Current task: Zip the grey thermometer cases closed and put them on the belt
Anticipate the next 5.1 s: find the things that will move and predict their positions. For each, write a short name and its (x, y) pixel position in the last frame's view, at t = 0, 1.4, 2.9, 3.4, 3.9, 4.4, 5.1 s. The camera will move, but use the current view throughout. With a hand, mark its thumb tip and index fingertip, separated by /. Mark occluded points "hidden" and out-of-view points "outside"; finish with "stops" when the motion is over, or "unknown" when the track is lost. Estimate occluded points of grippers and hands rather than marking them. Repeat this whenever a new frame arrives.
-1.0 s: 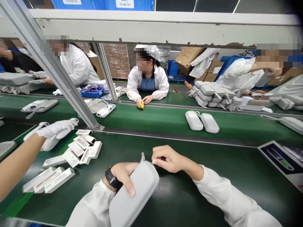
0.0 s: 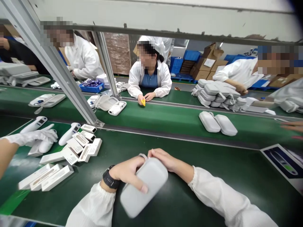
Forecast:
grey zippered thermometer case: (144, 187) (267, 135) stops
grey zippered thermometer case: hidden (125, 108) (135, 142) (137, 142) (149, 174) (137, 171) (139, 167)
left hand: (148, 193)/(151, 176) (138, 139)/(140, 143) (140, 144)/(135, 136) (138, 142)/(135, 136) (151, 174)/(152, 159) (141, 166)/(146, 155) (142, 163)/(145, 156)
right hand: (151, 151)/(150, 161) (128, 117)/(128, 117) (149, 153)/(148, 156) (160, 147)/(159, 148) (161, 148)/(159, 150) (161, 157)/(160, 161) (163, 157)/(164, 162)

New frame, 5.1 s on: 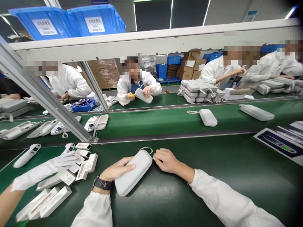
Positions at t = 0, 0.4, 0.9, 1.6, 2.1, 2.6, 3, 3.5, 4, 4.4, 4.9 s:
grey zippered thermometer case: (134, 172) (135, 170) (135, 170) (135, 172) (143, 165) (143, 163) (141, 164) (138, 167) (135, 172) (140, 163) (140, 165)
left hand: (135, 167)/(138, 160) (136, 164)/(140, 157) (136, 165)/(140, 157) (137, 169)/(143, 162) (151, 181)/(146, 152) (149, 172)/(142, 153) (142, 178)/(140, 165) (143, 173)/(137, 165) (141, 181)/(139, 165) (145, 176)/(143, 151) (144, 176)/(143, 155)
right hand: (155, 158)/(157, 162) (157, 157)/(158, 163) (155, 160)/(159, 165) (155, 160)/(159, 165) (151, 171)/(156, 176) (152, 173)/(159, 179) (153, 162)/(159, 168) (151, 170)/(155, 175) (152, 163)/(158, 167) (152, 165)/(157, 170) (153, 166)/(158, 170)

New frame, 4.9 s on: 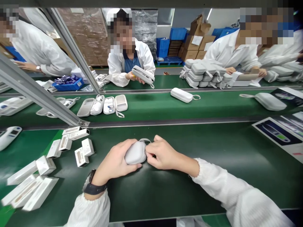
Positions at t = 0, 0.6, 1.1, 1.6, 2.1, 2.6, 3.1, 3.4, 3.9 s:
grey zippered thermometer case: (136, 153) (135, 151) (140, 151) (140, 153) (139, 152) (140, 148) (132, 144) stops
left hand: (140, 164)/(140, 143) (139, 161)/(139, 138) (142, 155)/(137, 139) (141, 154)/(142, 142) (142, 153)/(141, 139) (137, 150)/(138, 137) (135, 152)/(132, 133) (136, 149)/(132, 136) (136, 152)/(134, 136)
right hand: (151, 155)/(155, 158) (148, 153)/(153, 157) (145, 162)/(151, 169) (147, 157)/(152, 164) (146, 159)/(151, 168) (141, 163)/(146, 172) (140, 157)/(145, 163) (141, 156)/(146, 162) (146, 146)/(149, 152)

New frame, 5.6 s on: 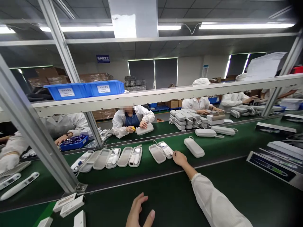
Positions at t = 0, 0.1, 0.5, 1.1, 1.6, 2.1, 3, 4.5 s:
grey zippered thermometer case: (161, 151) (162, 151) (158, 153) (123, 198) (115, 199) (110, 203) (149, 224) (160, 218)
right hand: (174, 153)/(173, 155) (174, 153)/(174, 155) (170, 159)/(171, 160) (149, 206)/(145, 204) (133, 211)/(133, 219) (130, 218)/(130, 214) (154, 189)/(155, 194) (162, 205)/(169, 213)

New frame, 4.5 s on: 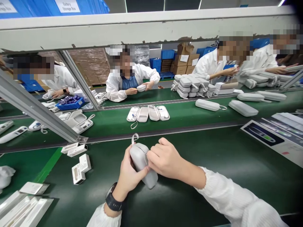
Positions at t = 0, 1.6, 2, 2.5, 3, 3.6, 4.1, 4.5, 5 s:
grey zippered thermometer case: (143, 165) (164, 163) (142, 116) (157, 118) stops
grey zippered thermometer case: (159, 113) (159, 113) (159, 113) (192, 103) (153, 108) (75, 182) (93, 166) (90, 165) (124, 161)
left hand: (149, 165)/(135, 144) (140, 153)/(132, 142) (134, 145)/(132, 142) unknown
right hand: (150, 155)/(155, 161) (144, 164)/(141, 147) (142, 121)/(145, 119) (188, 110)/(189, 111) (166, 128)/(164, 125) (138, 157)/(141, 156) (132, 156)/(133, 161) (135, 156)/(136, 159) (145, 145)/(146, 146)

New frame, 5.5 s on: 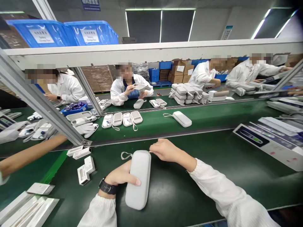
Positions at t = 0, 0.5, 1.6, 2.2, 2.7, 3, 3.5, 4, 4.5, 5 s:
grey zippered thermometer case: (139, 179) (143, 163) (153, 134) (189, 117) stops
grey zippered thermometer case: (132, 118) (132, 118) (132, 118) (159, 108) (165, 107) (158, 113) (96, 157) (102, 161) (122, 155) (122, 150)
left hand: (140, 183)/(145, 164) (141, 164)/(141, 150) (145, 155)/(145, 148) unknown
right hand: (151, 151)/(154, 154) (156, 154)/(159, 157) (153, 141)/(156, 132) (161, 120)/(161, 116) (164, 113)/(163, 112) (156, 121)/(155, 120) (138, 151)/(134, 154) (142, 147)/(140, 138) (135, 155)/(143, 153) (140, 151)/(142, 154)

